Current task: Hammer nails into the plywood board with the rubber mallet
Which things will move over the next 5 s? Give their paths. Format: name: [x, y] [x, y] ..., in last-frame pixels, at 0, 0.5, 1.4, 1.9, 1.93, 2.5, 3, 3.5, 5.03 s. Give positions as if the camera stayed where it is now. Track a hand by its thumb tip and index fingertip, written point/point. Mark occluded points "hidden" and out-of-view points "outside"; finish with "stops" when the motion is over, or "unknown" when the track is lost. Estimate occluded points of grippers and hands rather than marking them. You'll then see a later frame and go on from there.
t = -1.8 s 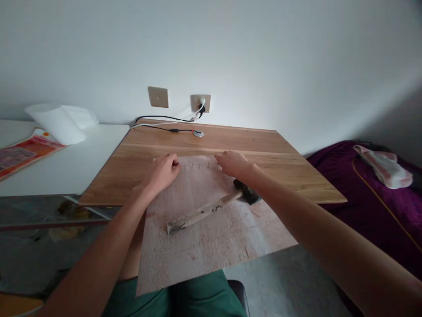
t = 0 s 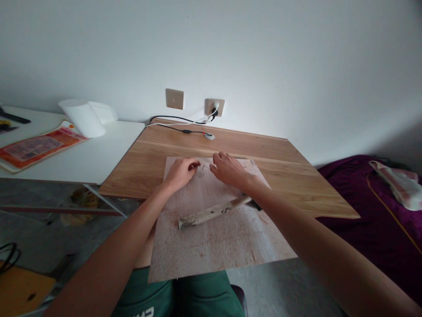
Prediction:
left hand: [196, 168]/[201, 167] [197, 168]/[200, 169] [202, 166]/[205, 166] [204, 166]/[205, 168] [205, 166]/[205, 167] [213, 172]/[209, 175] [187, 185]/[188, 185] [159, 229]/[152, 221] unknown
right hand: [211, 168]/[214, 163] [215, 177]/[218, 169] [207, 173]/[210, 166] [206, 175]/[207, 168] [206, 175]/[207, 168] [230, 157]/[236, 160] [238, 175]/[240, 169] [224, 165]/[223, 167] [251, 205]/[249, 200]

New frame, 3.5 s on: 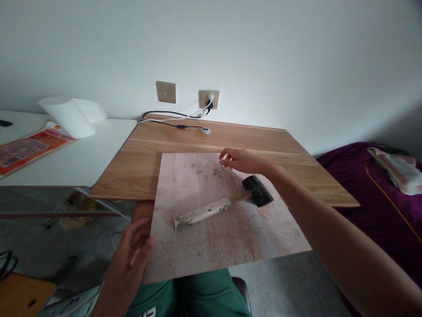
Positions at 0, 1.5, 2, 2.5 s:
plywood board: [216, 211] hidden hidden [162, 202]
right hand: [220, 160]/[220, 162] [249, 200]/[248, 195] [246, 219]/[245, 233] [257, 230]/[247, 236]

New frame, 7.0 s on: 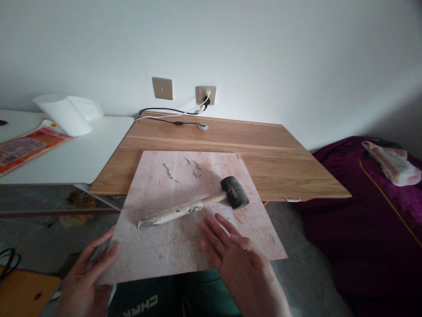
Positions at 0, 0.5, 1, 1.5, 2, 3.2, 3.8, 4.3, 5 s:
plywood board: [192, 208] [204, 211] [204, 204] stops
rubber mallet with wooden handle: [206, 202] [206, 202] [229, 209] [266, 203] [240, 167] [197, 152] [196, 152] [196, 151] [207, 141]
small metal nail: hidden hidden hidden hidden hidden [180, 169] [179, 166] [175, 165] [193, 157]
right hand: [240, 233]/[217, 215] [239, 214]/[222, 202] [253, 209]/[236, 203] [260, 204]/[253, 206] [235, 173]/[231, 170] [198, 155]/[194, 156] [199, 155]/[195, 155] [199, 154]/[194, 154] [209, 145]/[204, 143]

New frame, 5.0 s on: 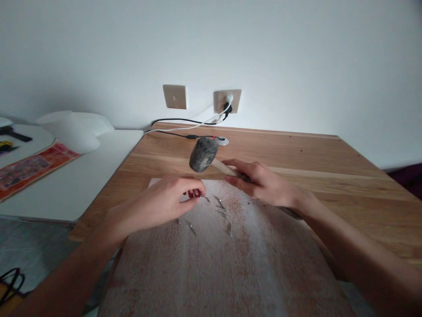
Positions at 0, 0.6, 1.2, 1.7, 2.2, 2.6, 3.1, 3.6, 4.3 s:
rubber mallet with wooden handle: [223, 168] [316, 216] stops
small metal nail: [200, 195] [268, 201] stops
left hand: [198, 198]/[203, 202] [265, 202]/[267, 206] [268, 201]/[267, 205] stops
right hand: [226, 179]/[218, 170] [321, 230]/[307, 210] [314, 228]/[301, 213] [312, 224]/[301, 208] stops

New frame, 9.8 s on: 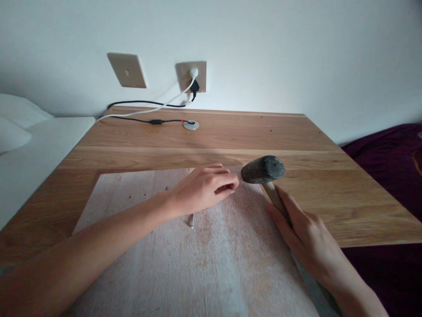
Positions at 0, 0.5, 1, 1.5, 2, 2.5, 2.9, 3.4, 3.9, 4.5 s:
rubber mallet with wooden handle: [274, 196] [274, 197] [275, 197] [276, 196] [289, 207] [284, 212] [284, 214] stops
left hand: [234, 189]/[231, 193] [234, 189]/[231, 193] [232, 189]/[235, 187] [231, 189]/[236, 186] [229, 194]/[227, 182] [234, 192]/[228, 188] [236, 191]/[228, 192] [235, 189]/[228, 195] [234, 187]/[232, 194] [235, 192]/[227, 192]
right hand: [271, 203]/[267, 188] [272, 204]/[267, 189] [272, 203]/[267, 190] [270, 203]/[266, 189] [285, 224]/[272, 191] [287, 226]/[278, 201] [282, 232]/[279, 203] [282, 233]/[280, 203] [280, 227]/[279, 203] [281, 228]/[280, 201]

